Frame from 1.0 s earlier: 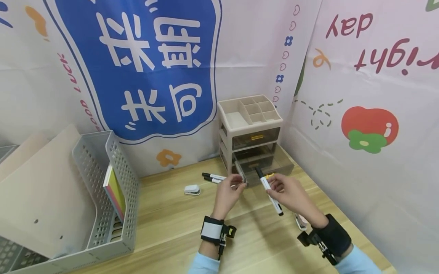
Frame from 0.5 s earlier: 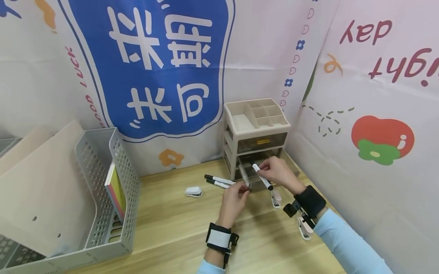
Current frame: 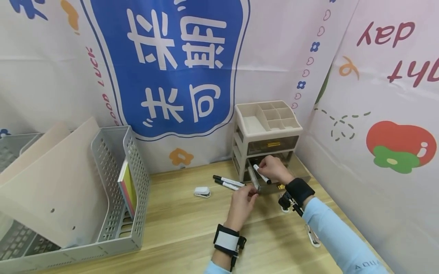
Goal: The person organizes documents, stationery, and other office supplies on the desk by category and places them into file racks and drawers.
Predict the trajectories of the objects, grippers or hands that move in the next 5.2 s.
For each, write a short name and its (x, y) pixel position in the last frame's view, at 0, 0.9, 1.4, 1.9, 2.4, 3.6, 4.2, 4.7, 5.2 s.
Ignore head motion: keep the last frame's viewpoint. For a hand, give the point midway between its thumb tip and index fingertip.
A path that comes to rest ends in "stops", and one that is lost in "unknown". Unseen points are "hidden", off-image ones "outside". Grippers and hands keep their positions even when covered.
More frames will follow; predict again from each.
white marker with black cap: (229, 185) (229, 185) (229, 185) (226, 186) (228, 188) (257, 175) (264, 170) (261, 173) (261, 174)
left hand: (251, 193) (241, 192) (216, 192) (212, 192) (214, 194) (236, 194) (250, 193) (250, 194) (244, 195)
right hand: (253, 170) (250, 167) (225, 183) (227, 189) (229, 193) (253, 178) (260, 171) (256, 172) (253, 167)

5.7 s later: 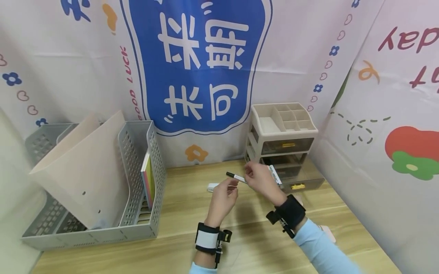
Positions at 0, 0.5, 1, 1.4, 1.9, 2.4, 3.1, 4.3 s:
white marker with black cap: (239, 178) (238, 178) (237, 180) (235, 183) (237, 182) (278, 177) (283, 172) (285, 173)
left hand: (232, 185) (223, 184) (224, 186) (225, 185) (222, 184) (249, 190) (264, 193) (259, 146)
right hand: (238, 172) (236, 186) (237, 185) (232, 187) (233, 186) (272, 181) (278, 172) (295, 181)

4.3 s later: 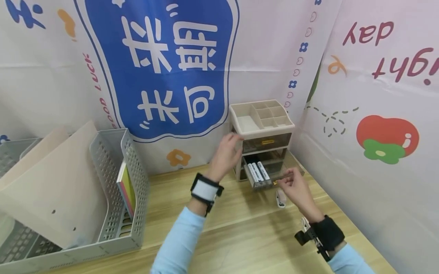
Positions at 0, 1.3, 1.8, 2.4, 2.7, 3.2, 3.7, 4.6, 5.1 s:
translucent drawer with yellow handle: (273, 170) (264, 158) stops
translucent drawer with yellow handle: hidden (257, 172) (260, 172) (267, 179) (269, 184) stops
pink mini stapler: (306, 225) (306, 225) (306, 225) (306, 225) (306, 225) (306, 225) (310, 226) (307, 226) (284, 194)
left hand: (238, 145) (239, 134) (239, 134) (238, 134) (238, 133) (238, 133) (236, 153) (245, 199) (245, 199)
right hand: (275, 177) (261, 156) (257, 169) (267, 182) (272, 190) (287, 190) (300, 218) (296, 217) (276, 188)

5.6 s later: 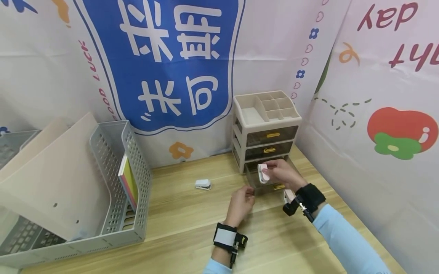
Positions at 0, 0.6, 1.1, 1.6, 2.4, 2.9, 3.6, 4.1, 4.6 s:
pink mini stapler: (263, 173) (254, 181) stops
pink mini stapler: (288, 196) (288, 196) (288, 196) (288, 196) (287, 200) (286, 201) (275, 186) (263, 176) (261, 181)
right hand: (258, 168) (246, 178) (248, 175) (285, 177) (284, 198) (282, 197) (269, 179) (256, 171) (253, 178)

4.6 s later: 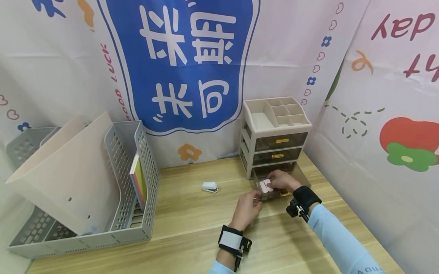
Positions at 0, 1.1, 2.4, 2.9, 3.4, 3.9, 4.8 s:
white mini stapler: (210, 186) (210, 186) (213, 187) (258, 176) (279, 178) (275, 184) (277, 186)
left hand: (255, 199) (244, 196) (199, 201) (221, 203) (248, 199) (255, 199) (255, 146)
right hand: (261, 182) (239, 168) (207, 188) (246, 175) (267, 175) (267, 180) (288, 192)

